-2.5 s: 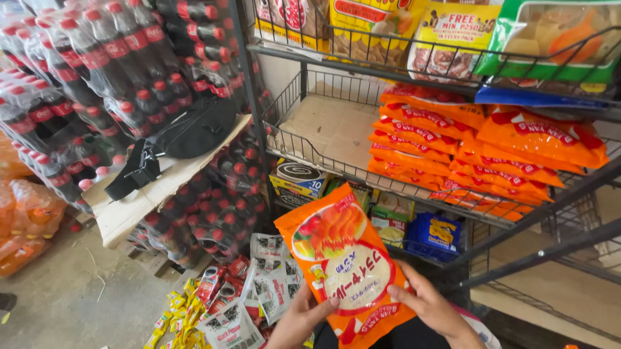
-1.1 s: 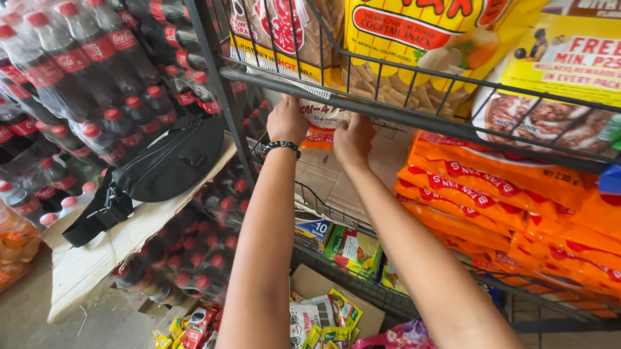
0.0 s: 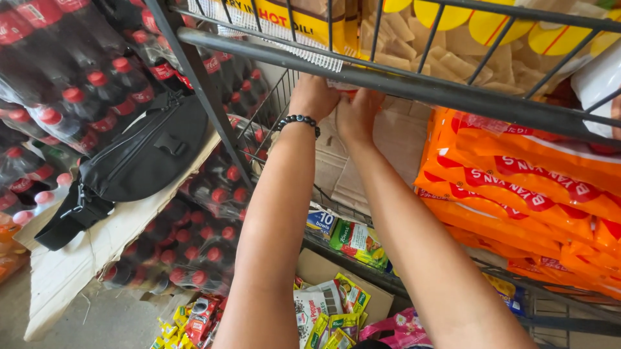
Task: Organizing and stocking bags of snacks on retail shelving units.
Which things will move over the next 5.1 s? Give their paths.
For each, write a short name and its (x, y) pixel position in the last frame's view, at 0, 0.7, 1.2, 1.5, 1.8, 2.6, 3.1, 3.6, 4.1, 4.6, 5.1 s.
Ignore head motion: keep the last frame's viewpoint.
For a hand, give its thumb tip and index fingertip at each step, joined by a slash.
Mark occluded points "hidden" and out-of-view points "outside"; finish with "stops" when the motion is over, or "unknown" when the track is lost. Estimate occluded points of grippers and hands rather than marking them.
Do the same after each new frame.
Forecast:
orange bread crumb bag: (529, 141) (529, 141) (529, 141) (529, 141) (529, 141) (520, 227) (411, 274) (300, 153) (322, 103) (333, 87) (334, 82)
left hand: (338, 90)/(331, 60) (329, 92)/(332, 73) (328, 110)/(321, 101) (405, 218)/(425, 185) (528, 270)/(542, 240) (478, 295)/(460, 220) outside/(349, 288) (234, 179)/(238, 156) (269, 90)/(260, 75) (305, 85)/(287, 64) (320, 71)/(307, 52)
right hand: (341, 93)/(370, 65) (352, 101)/(366, 65) (341, 175)/(346, 133) (603, 281)/(604, 273) outside outside outside/(483, 295) (357, 184)/(350, 172) (364, 101)/(362, 86) (359, 83)/(402, 49) (365, 58)/(379, 47)

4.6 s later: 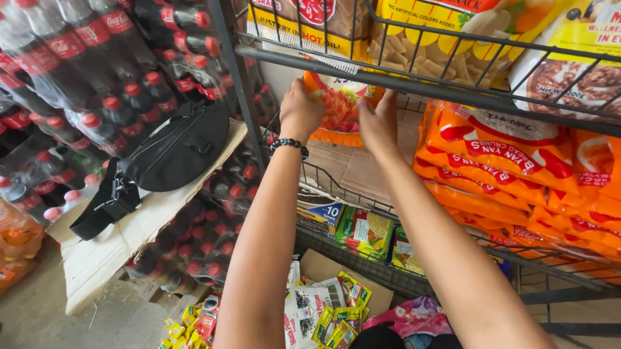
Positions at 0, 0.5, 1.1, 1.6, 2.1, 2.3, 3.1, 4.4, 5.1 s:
orange bread crumb bag: (338, 102) (337, 98) (344, 102) (343, 98) (343, 99) (342, 98) (348, 110) (348, 110) hidden
orange bread crumb bag: (500, 134) (500, 134) (500, 134) (500, 134) (500, 134) (500, 134) (500, 134) (382, 247) (346, 150)
left hand: (316, 99)/(301, 83) (327, 89)/(316, 74) (329, 87)/(322, 74) (328, 99)/(329, 77) (332, 105)/(328, 72) (327, 105)/(325, 76) (459, 195)/(477, 167) (338, 274)/(335, 243) (298, 158)/(301, 143)
right hand: (360, 97)/(393, 71) (364, 79)/(374, 70) (360, 94)/(382, 78) (360, 106)/(373, 74) (354, 107)/(376, 79) (357, 107)/(380, 80) (489, 237)/(481, 224) (426, 288)/(414, 248) (389, 165)/(383, 162)

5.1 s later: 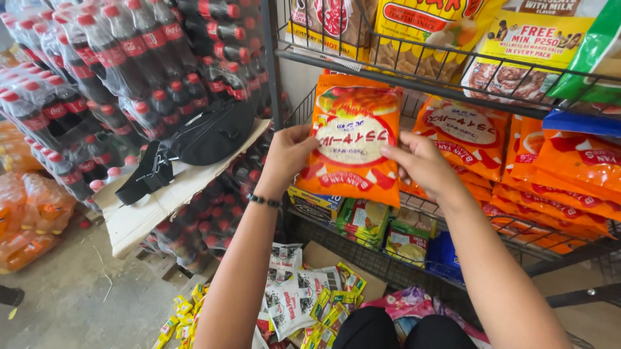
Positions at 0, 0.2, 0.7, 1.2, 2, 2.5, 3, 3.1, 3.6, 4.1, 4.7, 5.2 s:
orange bread crumb bag: (352, 139) (348, 128) (348, 110) (341, 116) (345, 125) (352, 117) (350, 113) (351, 113) (356, 106) stops
orange bread crumb bag: (460, 131) (460, 131) (460, 131) (460, 131) (460, 131) (460, 131) (460, 131) (460, 131) (460, 131) (463, 143) (442, 180) (396, 179)
left hand: (317, 139)/(319, 131) (315, 123)/(316, 120) (319, 103)/(314, 80) (327, 129)/(314, 108) (325, 128)/(325, 121) unknown
right hand: (384, 148)/(380, 147) (375, 133)/(375, 133) (368, 109)/(367, 102) (364, 126)/(373, 117) (364, 118)/(364, 118) (361, 113)/(369, 107) (357, 124)/(372, 99) (358, 126)/(373, 99) (425, 189)/(422, 181) (492, 224)/(461, 214) (466, 216)/(464, 195) (428, 210)/(422, 190)

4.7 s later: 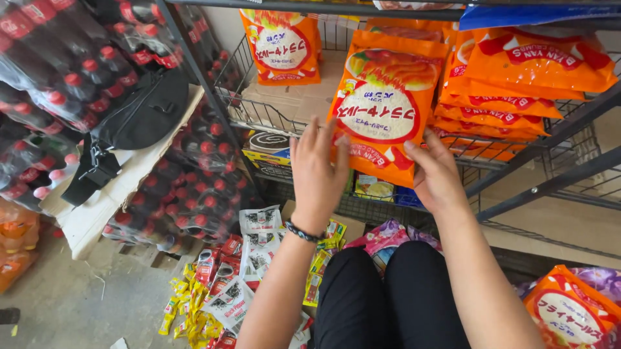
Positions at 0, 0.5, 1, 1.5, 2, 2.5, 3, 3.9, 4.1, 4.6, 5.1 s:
orange bread crumb bag: (380, 111) (338, 120) (288, 80) (288, 72) (293, 60) (285, 59) (276, 51) (273, 50) (274, 51) (268, 52) (278, 54)
left hand: (347, 148)/(340, 135) (298, 144)/(301, 132) (251, 92)/(255, 87) (255, 71)/(248, 70) (264, 64)/(252, 56) (261, 52)/(248, 41) (266, 57)/(245, 47) (268, 67)/(247, 16) (269, 69)/(249, 19) (270, 75)/(259, 38) (342, 153)/(344, 140)
right hand: (411, 144)/(409, 124) (371, 146)/(366, 126) (317, 95)/(316, 81) (318, 78)/(318, 70) (331, 61)/(333, 41) (316, 55)/(321, 45) (297, 54)/(315, 38) (296, 76)/(311, 42) (296, 78)/(312, 43) (294, 100)/(313, 60) (400, 129)/(401, 111)

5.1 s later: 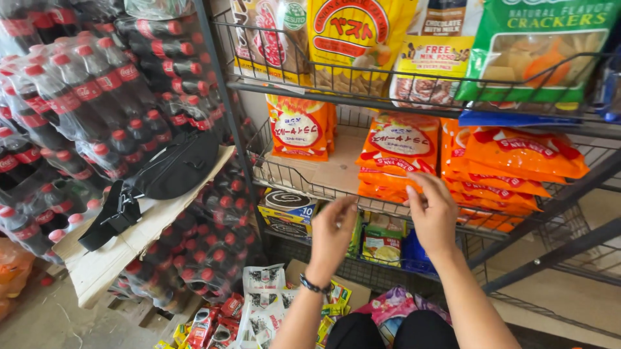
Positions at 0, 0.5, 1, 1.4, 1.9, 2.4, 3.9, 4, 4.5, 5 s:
orange bread crumb bag: (400, 144) (401, 155) (386, 198) (375, 217) (387, 287) (376, 260) (318, 145) (313, 145) (304, 136) (299, 129)
left hand: (354, 207)/(356, 196) (389, 234)/(392, 226) (360, 236)/(354, 225) (353, 262)/(343, 246) (336, 330)/(342, 301) (330, 288)/(293, 258) (284, 153)/(274, 138) (283, 151)/(272, 134) (277, 134)/(263, 116) (282, 132)/(260, 115)
right hand: (405, 189)/(406, 174) (417, 202)/(415, 198) (434, 256)/(435, 247) (424, 262)/(419, 247) (436, 299)/(435, 259) (415, 275)/(411, 263) (339, 160)/(340, 149) (334, 158)/(336, 145) (324, 141)/(324, 137) (321, 134)/(324, 123)

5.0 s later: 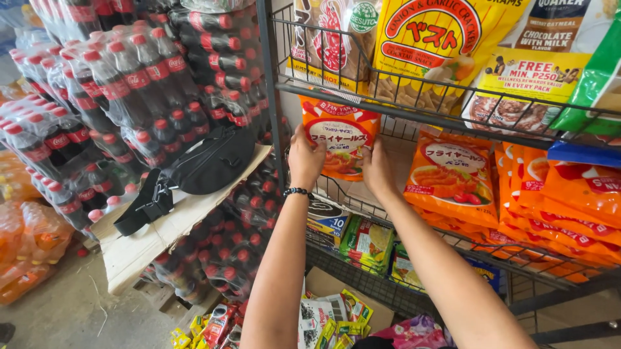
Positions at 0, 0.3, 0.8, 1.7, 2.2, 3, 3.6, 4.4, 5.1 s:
orange bread crumb bag: (452, 172) (452, 172) (452, 172) (452, 172) (452, 172) (451, 205) (439, 245) (413, 257) (422, 249)
left hand: (322, 141)/(302, 121) (326, 136)/(300, 113) (330, 137)/(294, 106) (342, 147)/(309, 107) (409, 223)/(403, 211) (432, 285)/(426, 265) (441, 296)/(442, 281) (413, 314)/(405, 294) (406, 320)/(398, 294)
right hand: (363, 147)/(368, 135) (362, 149)/(370, 133) (361, 153)/(369, 133) (355, 170)/(374, 139) (464, 228)/(467, 216) (454, 268)/(456, 264) (459, 341)/(457, 330) (479, 344)/(484, 330) (515, 330)/(526, 303)

